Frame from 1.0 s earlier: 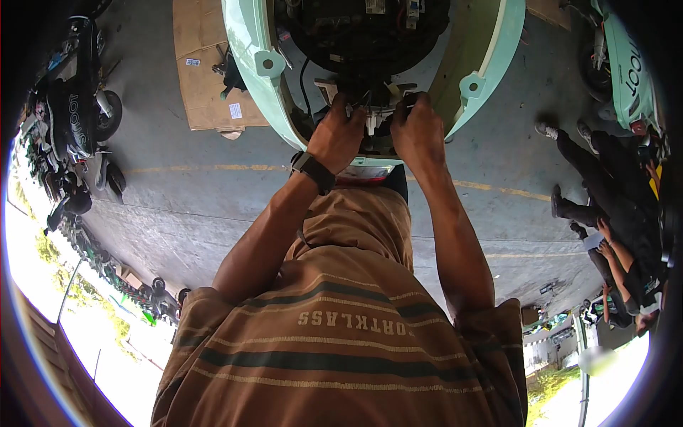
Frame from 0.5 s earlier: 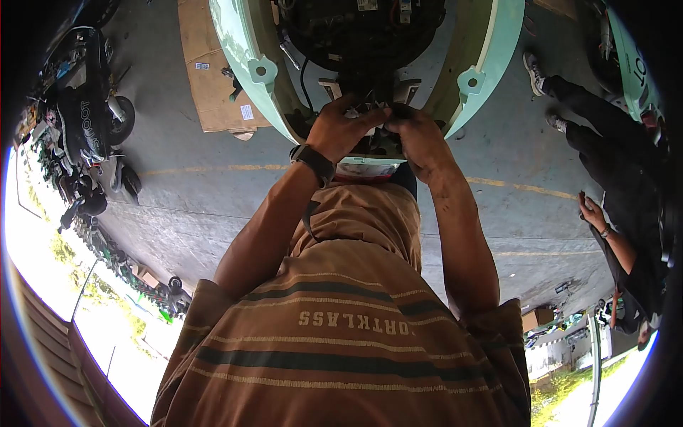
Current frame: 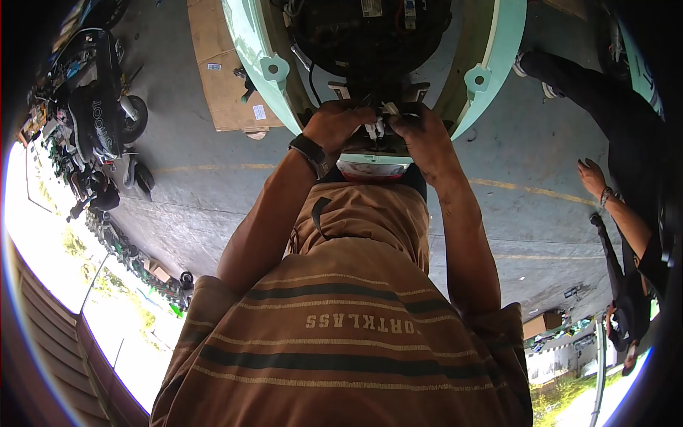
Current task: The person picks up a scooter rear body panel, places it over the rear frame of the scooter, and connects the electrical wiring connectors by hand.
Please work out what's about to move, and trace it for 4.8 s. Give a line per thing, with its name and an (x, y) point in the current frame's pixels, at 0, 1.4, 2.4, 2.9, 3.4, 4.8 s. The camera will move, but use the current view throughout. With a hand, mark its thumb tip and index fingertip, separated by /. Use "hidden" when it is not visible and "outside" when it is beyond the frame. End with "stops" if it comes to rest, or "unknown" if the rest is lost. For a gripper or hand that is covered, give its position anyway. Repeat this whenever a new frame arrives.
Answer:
left hand: (371, 116)/(372, 115) (362, 106)/(368, 106) (359, 126)/(369, 115) (372, 114)/(374, 109) (385, 120)/(375, 114) (339, 94)/(353, 99)
right hand: (393, 121)/(396, 110) (385, 119)/(384, 115) (401, 93)/(390, 93) (398, 95)/(386, 97) (370, 98)/(379, 92) (386, 86)/(375, 95)

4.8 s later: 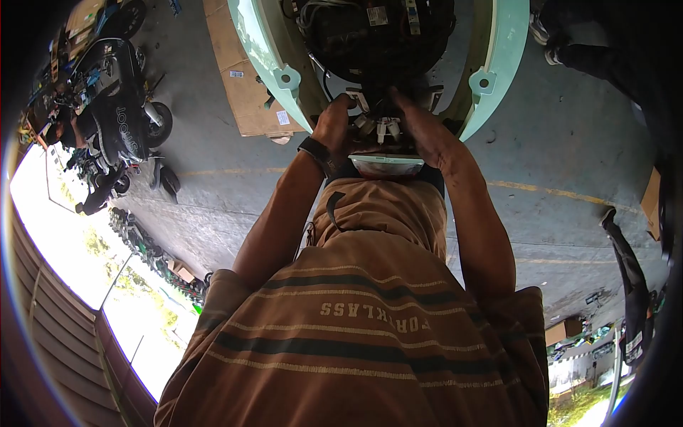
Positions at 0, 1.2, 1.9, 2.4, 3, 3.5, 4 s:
black cable with white plug: (326, 84) (332, 78) (333, 73) (334, 72) (361, 106) (364, 127) (369, 126)
left hand: (350, 100)/(364, 103) (350, 82)/(349, 83) (349, 76)/(346, 74) (349, 66)/(326, 60) (359, 112)/(355, 105) (354, 143)/(358, 133) (366, 132)/(365, 129)
right hand: (392, 90)/(386, 99) (384, 101)/(382, 102) (375, 121)/(375, 110) (381, 117)/(373, 110) (387, 112)/(379, 111) (382, 117)/(378, 115) (384, 116)/(383, 110)

